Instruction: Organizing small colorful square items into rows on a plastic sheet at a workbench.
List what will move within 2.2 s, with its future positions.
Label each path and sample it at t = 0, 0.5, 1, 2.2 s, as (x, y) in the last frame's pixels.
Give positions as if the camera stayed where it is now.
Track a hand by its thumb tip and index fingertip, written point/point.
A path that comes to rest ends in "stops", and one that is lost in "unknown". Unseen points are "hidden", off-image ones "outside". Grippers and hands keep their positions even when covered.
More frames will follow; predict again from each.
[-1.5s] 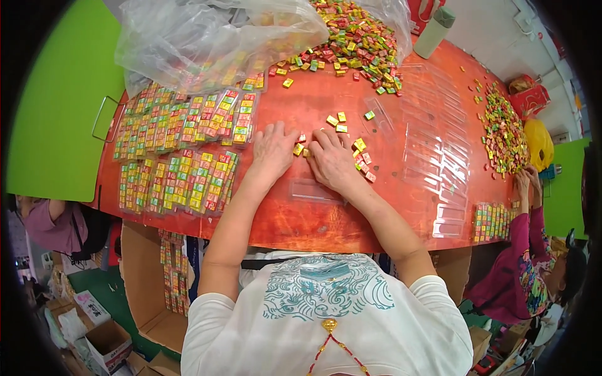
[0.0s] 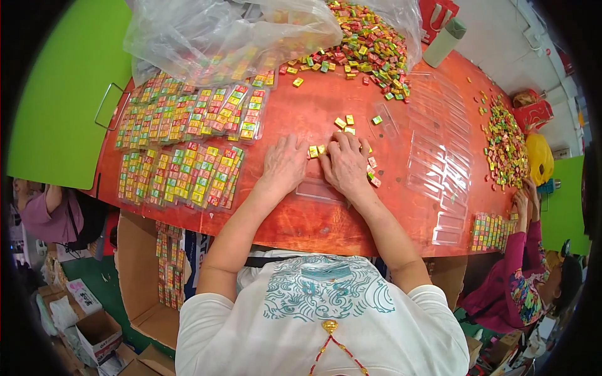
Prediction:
yellow wrapped square candy: (313, 151) (322, 153) (320, 157) (325, 155)
yellow wrapped square candy: (322, 149) (337, 160) (337, 160) (339, 165)
left hand: (304, 159)/(301, 148) (319, 156)/(319, 144) (318, 160)/(317, 150) (324, 160)/(323, 148)
right hand: (323, 154)/(330, 146) (354, 152)/(357, 146) (347, 153)/(354, 143) (348, 166)/(351, 162)

